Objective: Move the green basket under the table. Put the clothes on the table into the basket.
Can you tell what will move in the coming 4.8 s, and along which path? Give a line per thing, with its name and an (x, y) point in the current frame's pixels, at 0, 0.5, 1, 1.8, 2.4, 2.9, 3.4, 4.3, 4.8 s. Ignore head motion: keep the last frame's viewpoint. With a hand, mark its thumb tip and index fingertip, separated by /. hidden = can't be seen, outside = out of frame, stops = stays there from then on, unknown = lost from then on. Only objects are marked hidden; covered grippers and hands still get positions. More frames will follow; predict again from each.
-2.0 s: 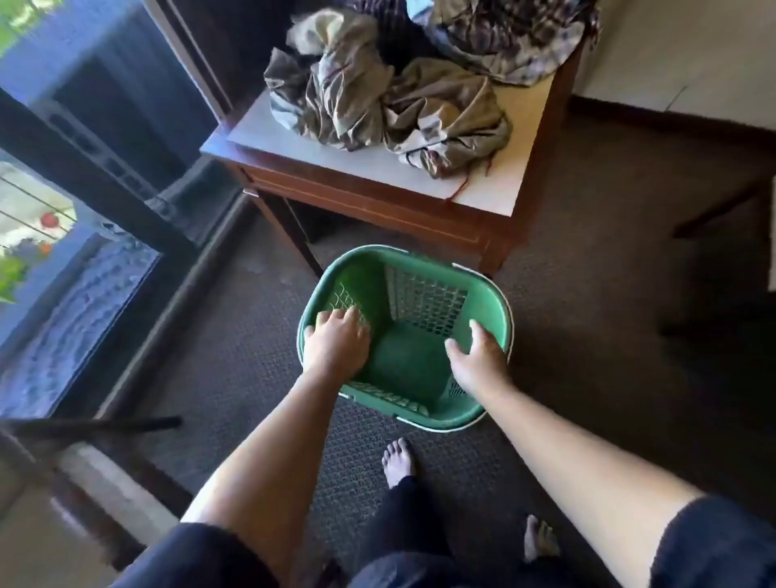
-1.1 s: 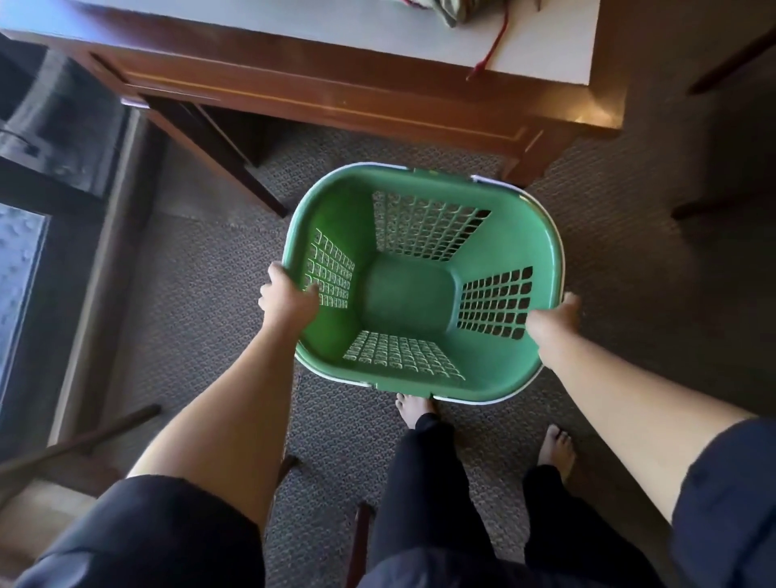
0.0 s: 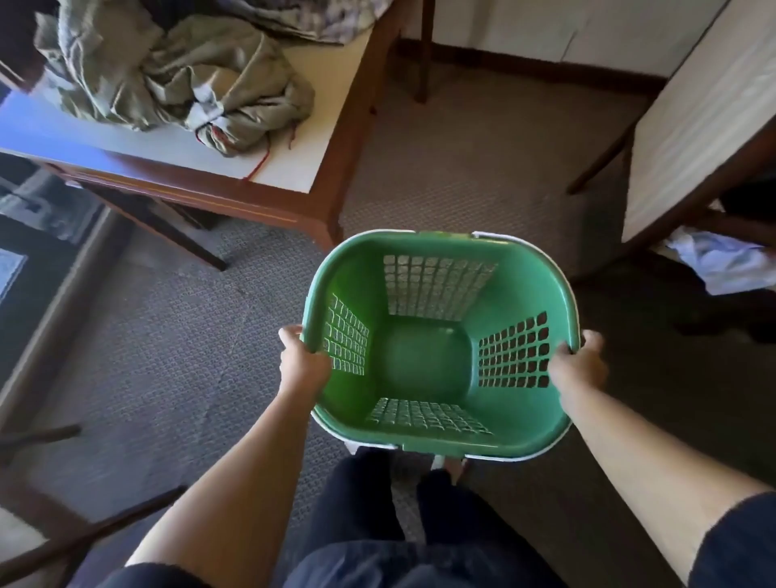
green laundry basket: (439, 346) (448, 280) (455, 226) (436, 213) stops
khaki shorts with red drawstring: (176, 75) (176, 75) (176, 75) (176, 75) (176, 75) (176, 75) (176, 75) (163, 71) (172, 95)
left hand: (313, 364)/(307, 334) (350, 331)/(334, 322) (410, 307)/(393, 303) (435, 287)/(408, 298) (459, 198)/(427, 176) (403, 97)/(361, 48) (187, 75)/(149, 0) (76, 9)/outside (100, 28)/(80, 14)
right hand: (565, 347)/(579, 338) (557, 236)/(564, 223) (520, 155)/(515, 144) (466, 157)/(458, 136) (475, 173)/(448, 152) (435, 72)/(399, 31) (222, 36)/outside (171, 77)/(133, 3) (163, 58)/(143, 40)

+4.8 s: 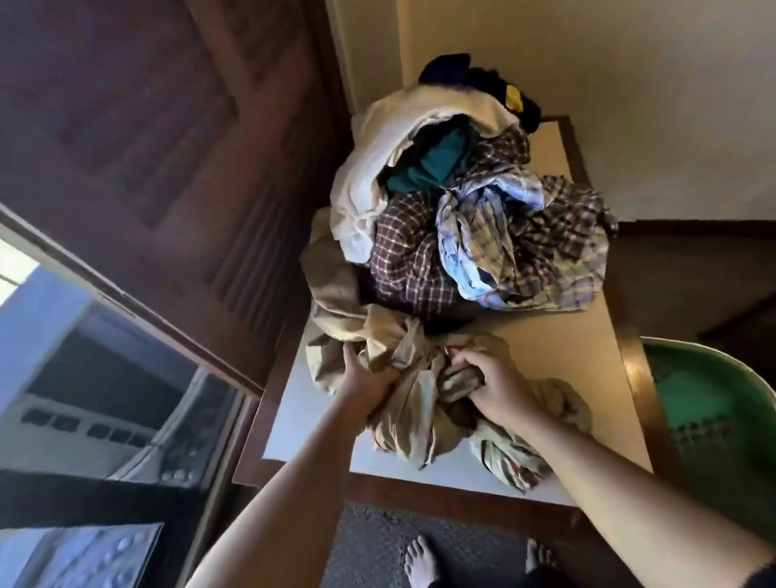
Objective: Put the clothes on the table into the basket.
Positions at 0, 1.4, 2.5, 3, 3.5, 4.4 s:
khaki shorts with red drawstring: (436, 394) (429, 350) (483, 251) (494, 231) (500, 255) (618, 378)
white cloth: (394, 133) (394, 133) (394, 133) (417, 139) (409, 180) (454, 288)
left hand: (405, 367)/(357, 341) (416, 284)/(431, 270) (442, 110)/(393, 94) (459, 139)/(441, 156) (520, 172)/(486, 138) (602, 309)/(577, 304)
right hand: (471, 387)/(451, 373) (446, 302)/(441, 273) (499, 181)/(503, 172) (514, 156)/(517, 154) (510, 169)/(515, 158) (632, 315)/(639, 283)

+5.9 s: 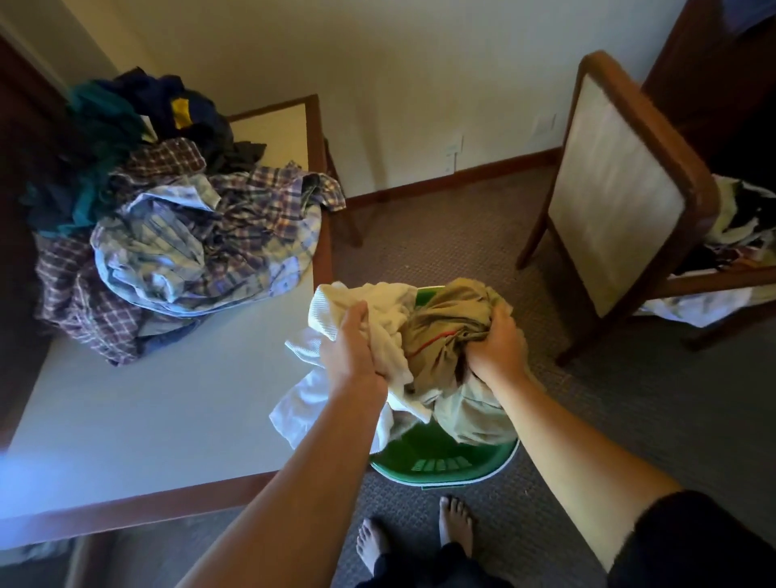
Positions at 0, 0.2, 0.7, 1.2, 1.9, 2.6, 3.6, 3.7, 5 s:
khaki shorts with red drawstring: (461, 358) (454, 374) (411, 439) stops
white cloth: (352, 358) (353, 367) (409, 367) (428, 405) stops
teal and black shirt: (79, 158) (79, 158) (79, 158) (79, 158) (79, 158) (49, 165) (47, 149) (29, 144) (67, 232)
navy garment with yellow patch: (164, 103) (164, 103) (164, 103) (164, 103) (164, 103) (164, 103) (143, 131) (152, 141) (218, 193)
left hand: (370, 304)/(367, 309) (373, 317)/(370, 318) (415, 316)/(422, 319) (401, 342)/(396, 330) (116, 213)/(119, 192) (38, 114)/(29, 100) (82, 151)/(36, 122) (80, 153)/outside (77, 223)/(62, 220)
right hand: (465, 331)/(474, 311) (450, 366)/(448, 337) (448, 358)/(446, 347) (436, 357)/(428, 340) (146, 217)/(143, 190) (63, 79)/(86, 71) (60, 88)/(80, 105) (50, 109)/(78, 129) (120, 224)/(102, 192)

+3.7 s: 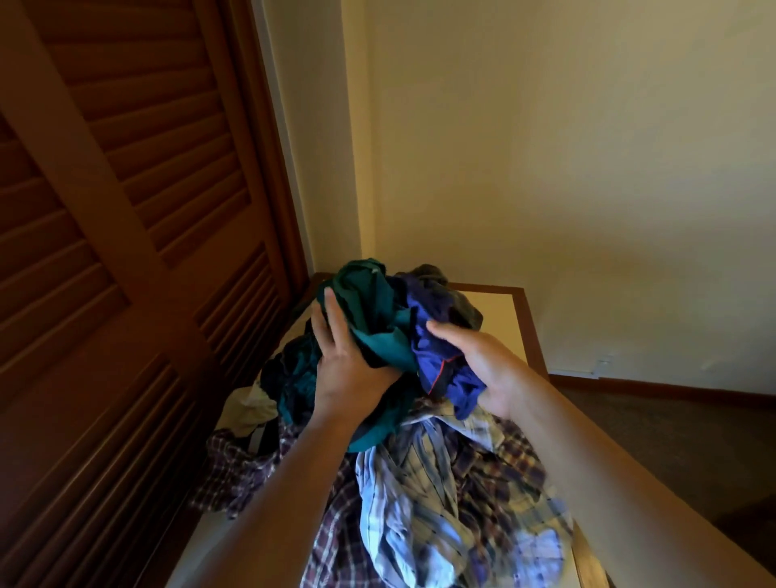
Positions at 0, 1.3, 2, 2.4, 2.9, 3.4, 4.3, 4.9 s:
teal and black shirt: (358, 339) (428, 521) outside outside outside outside outside hidden
navy garment with yellow patch: (443, 346) (484, 418) outside outside outside outside outside hidden
left hand: (408, 367)/(338, 289) (452, 525)/(431, 510) outside outside outside outside outside (364, 496)/(379, 461)
right hand: (422, 329)/(418, 342) (495, 535)/(485, 479) outside outside outside outside outside (417, 483)/(412, 437)

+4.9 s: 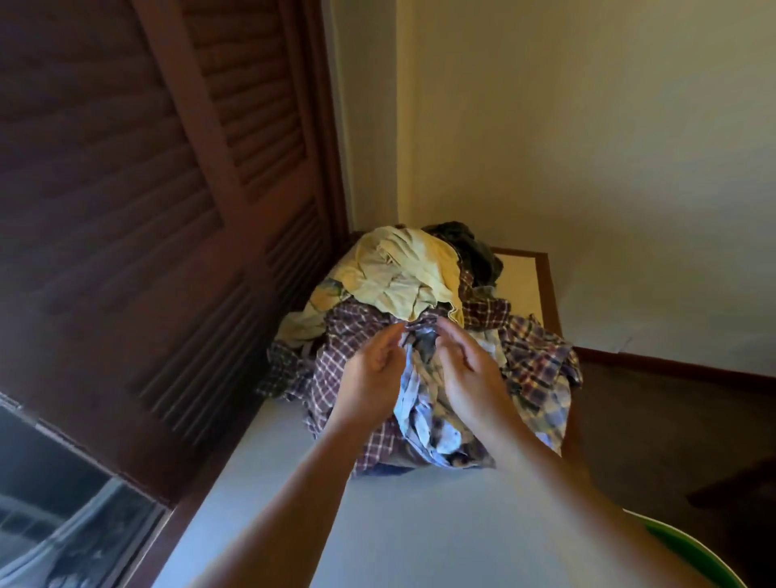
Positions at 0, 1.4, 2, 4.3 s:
pale yellow garment: (390, 273) (386, 306) (454, 336) outside
maroon plaid shirt: (346, 370) (346, 370) (346, 370) outside
left hand: (401, 351)/(413, 330) (359, 272)/(368, 271) (367, 296)/(375, 292) outside
right hand: (440, 338)/(438, 316) (386, 338)/(410, 267) (449, 347)/(465, 316) outside

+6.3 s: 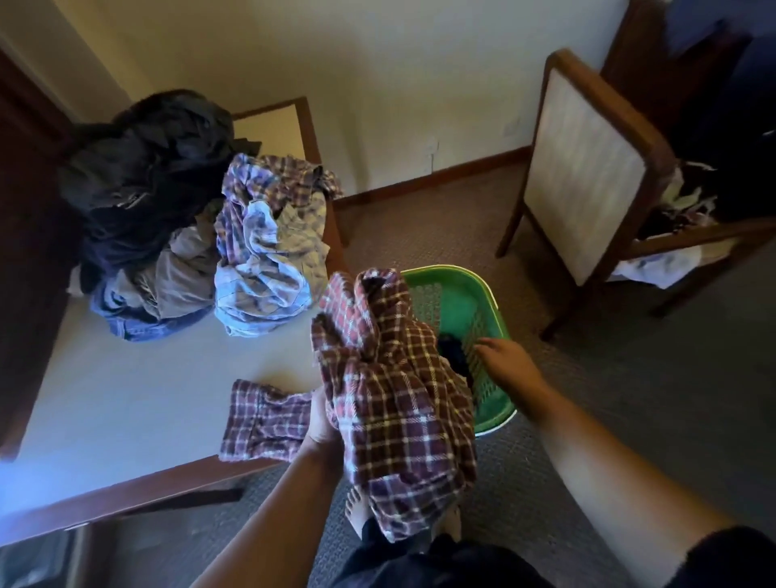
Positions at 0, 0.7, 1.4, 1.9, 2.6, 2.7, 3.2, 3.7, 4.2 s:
maroon plaid shirt: hidden (447, 329) (426, 377) (426, 377) (426, 377) (426, 377) (426, 377) (426, 377) hidden
purple multicolor plaid shirt: (269, 188) (269, 188) (269, 188) (269, 188) (269, 188) (269, 188) (272, 210) (276, 242) (354, 336)
light blue plaid shirt: (269, 276) (269, 276) (269, 276) (269, 276) (269, 276) (269, 276) (269, 276) (243, 347) (293, 299)
right hand: (478, 350)/(475, 352) (498, 303)/(480, 301) (419, 333)/(409, 319) (267, 262)/(266, 252) (213, 233)/(241, 259) (211, 214)/(245, 232) (237, 239)/(260, 240) (269, 210)/(270, 213) (332, 301)/(347, 299)

